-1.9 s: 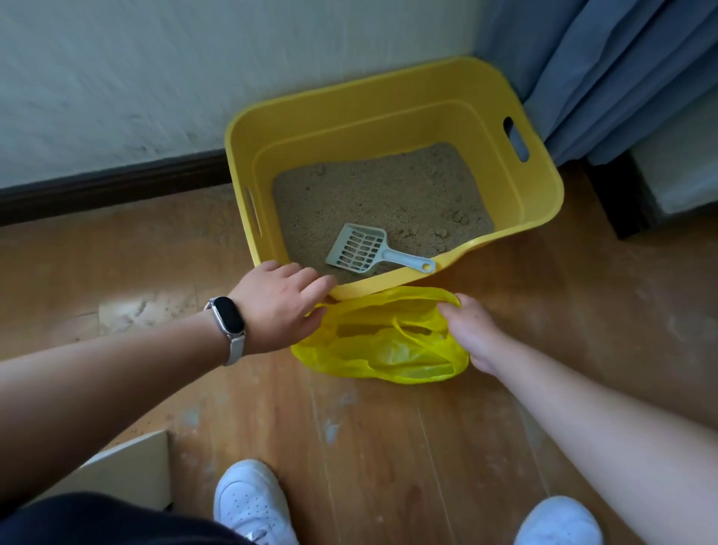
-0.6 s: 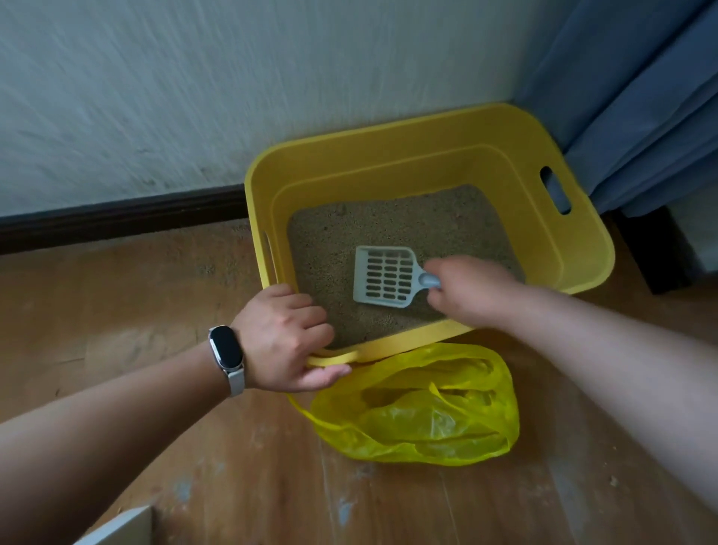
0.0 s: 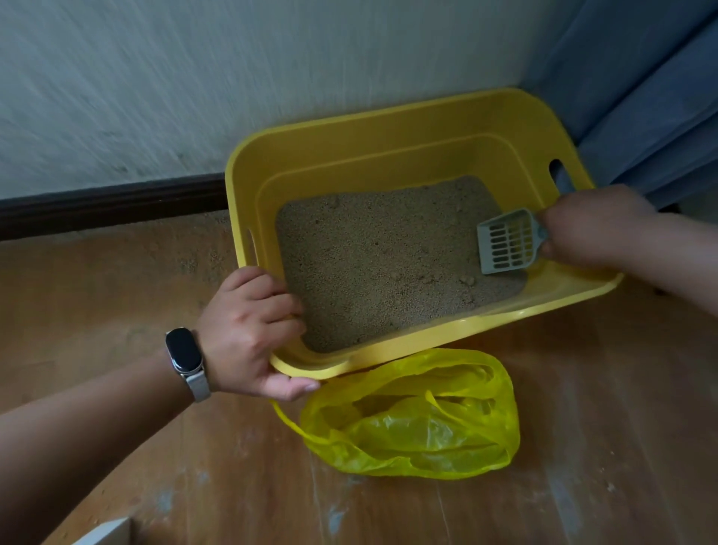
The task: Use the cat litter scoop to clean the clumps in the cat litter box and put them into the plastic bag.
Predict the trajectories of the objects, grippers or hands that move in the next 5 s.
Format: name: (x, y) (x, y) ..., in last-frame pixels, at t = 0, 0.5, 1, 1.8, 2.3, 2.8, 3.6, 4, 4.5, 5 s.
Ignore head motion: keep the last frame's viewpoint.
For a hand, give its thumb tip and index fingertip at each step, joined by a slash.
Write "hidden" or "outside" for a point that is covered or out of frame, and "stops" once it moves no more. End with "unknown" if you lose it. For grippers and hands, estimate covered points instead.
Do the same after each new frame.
light blue slotted litter scoop: (515, 239) (498, 245) (509, 247) (509, 260) (471, 275) (445, 282) (413, 284) (396, 286) (350, 301) (354, 294)
left hand: (320, 375)/(298, 327) (319, 375)/(292, 328) (315, 373)/(289, 325) (304, 374)/(278, 325) (309, 371)/(280, 325) (320, 371)/(282, 327) stops
right hand: (538, 235)/(553, 233) (518, 233)/(545, 227) (531, 243)/(543, 231) (531, 257)/(539, 243) (500, 275)/(504, 268) (469, 282)/(467, 276) (434, 280)/(464, 276) (417, 284)/(447, 276) (367, 301)/(397, 292) (383, 293)/(417, 295)

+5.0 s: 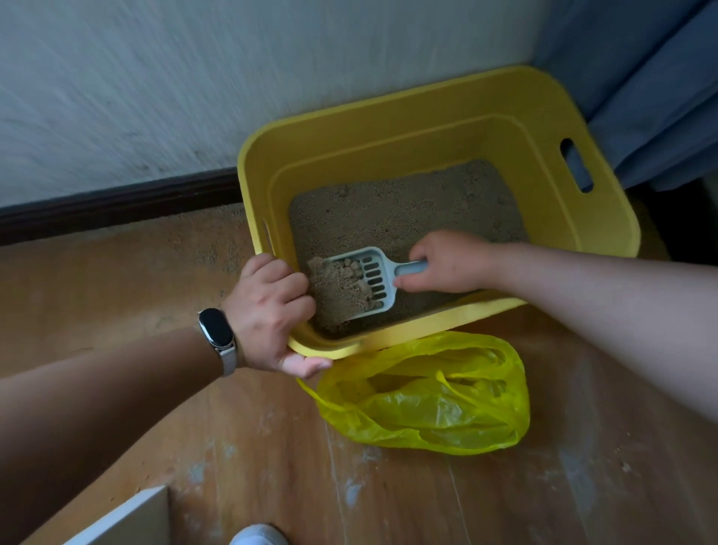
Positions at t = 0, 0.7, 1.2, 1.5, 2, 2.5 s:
light blue slotted litter scoop: (365, 281) (454, 234) (467, 256) (463, 307) (453, 370) (451, 375)
right hand: (392, 279)/(426, 281) (489, 253)/(542, 275) (502, 281)/(557, 304) (509, 328)/(559, 347) (514, 386)/(544, 378) (525, 381)/(553, 382)

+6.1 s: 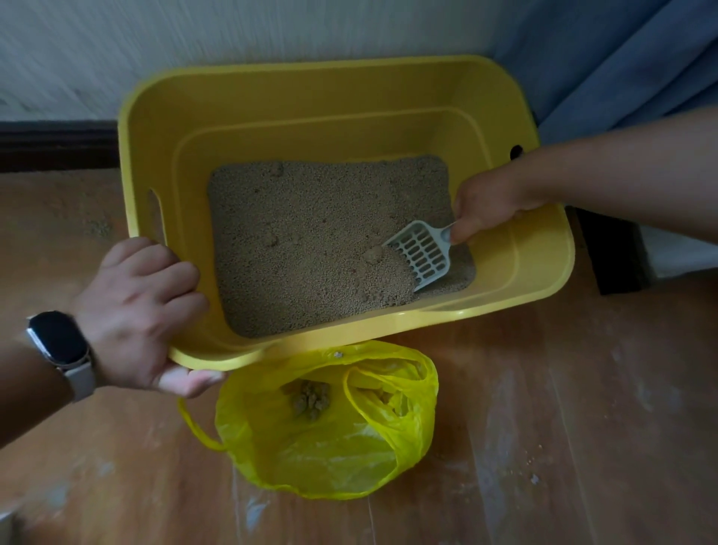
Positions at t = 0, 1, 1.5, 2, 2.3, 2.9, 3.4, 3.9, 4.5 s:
light blue slotted litter scoop: (421, 253) (305, 291) (271, 280) (338, 215) (390, 196) (402, 209) (357, 364) (346, 408) (435, 243)
right hand: (443, 241)/(474, 240) (330, 290)/(350, 304) (307, 282)/(329, 295) (387, 234)/(400, 260) (430, 230)/(434, 259) (443, 255)/(444, 287) (416, 410)/(439, 422) (419, 443)/(440, 443) (484, 273)/(505, 286)

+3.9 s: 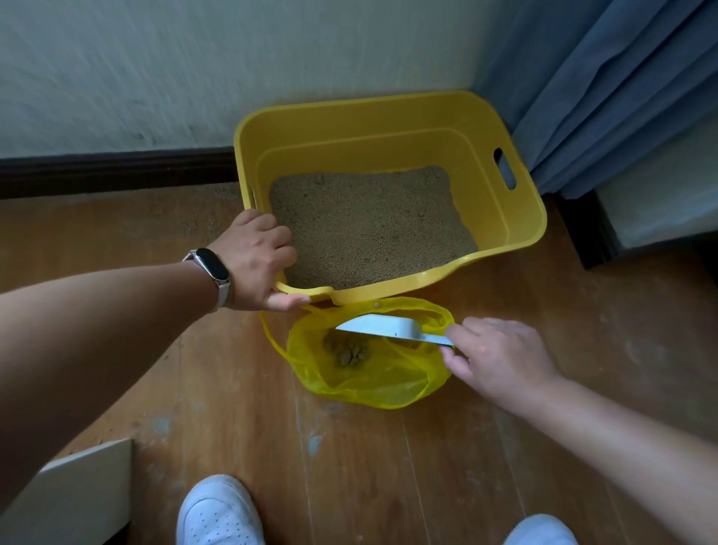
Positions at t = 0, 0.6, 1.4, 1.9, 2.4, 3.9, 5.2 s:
light blue slotted litter scoop: (392, 328) (447, 205) (427, 228) (375, 196) (344, 193) (357, 177) (396, 278)
right hand: (447, 344)/(463, 348) (483, 220)/(498, 229) (447, 226)/(462, 243) (391, 197)/(404, 212) (363, 191)/(380, 199) (388, 194)/(398, 208) (432, 298)/(455, 312)

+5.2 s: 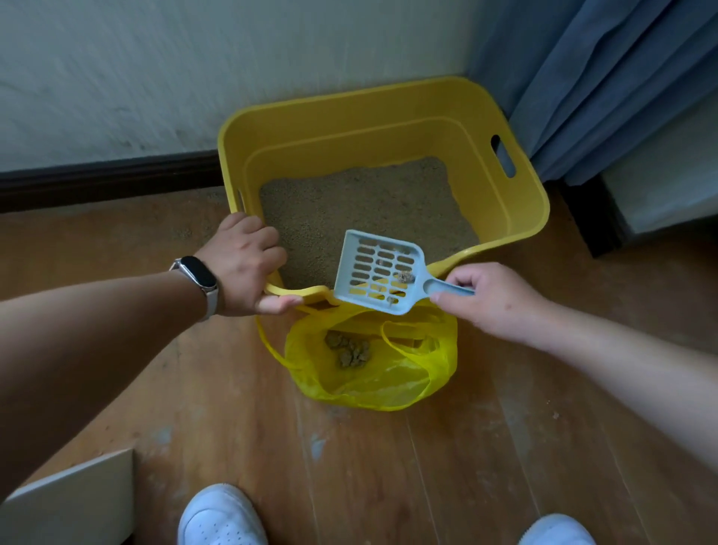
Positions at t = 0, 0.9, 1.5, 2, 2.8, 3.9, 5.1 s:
light blue slotted litter scoop: (392, 275) (380, 338) (425, 210) (453, 169) (395, 177) (311, 199) (329, 260)
right hand: (430, 295)/(455, 308) (420, 339)/(442, 338) (463, 214)/(493, 227) (459, 160)/(490, 159) (411, 165)/(435, 172) (325, 187)/(341, 184) (359, 249)/(375, 254)

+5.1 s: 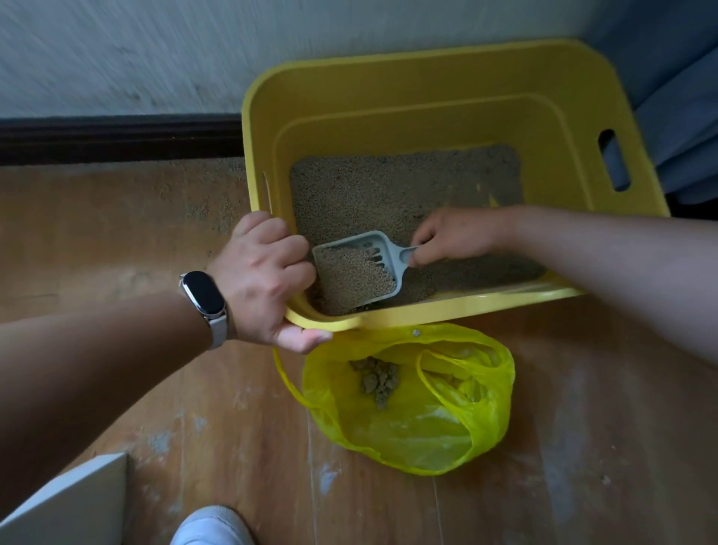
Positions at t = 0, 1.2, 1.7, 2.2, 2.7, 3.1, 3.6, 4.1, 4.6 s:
light blue slotted litter scoop: (365, 269) (384, 273) (366, 271) (438, 213) (476, 171) (501, 206) (468, 329) (442, 362) (464, 271)
right hand: (403, 260)/(421, 269) (411, 272)/(433, 280) (396, 272)/(414, 290) (478, 231)/(479, 255) (518, 205)/(510, 230) (544, 231)/(559, 264) (532, 358)/(556, 374) (526, 393)/(548, 396) (506, 330)/(536, 341)

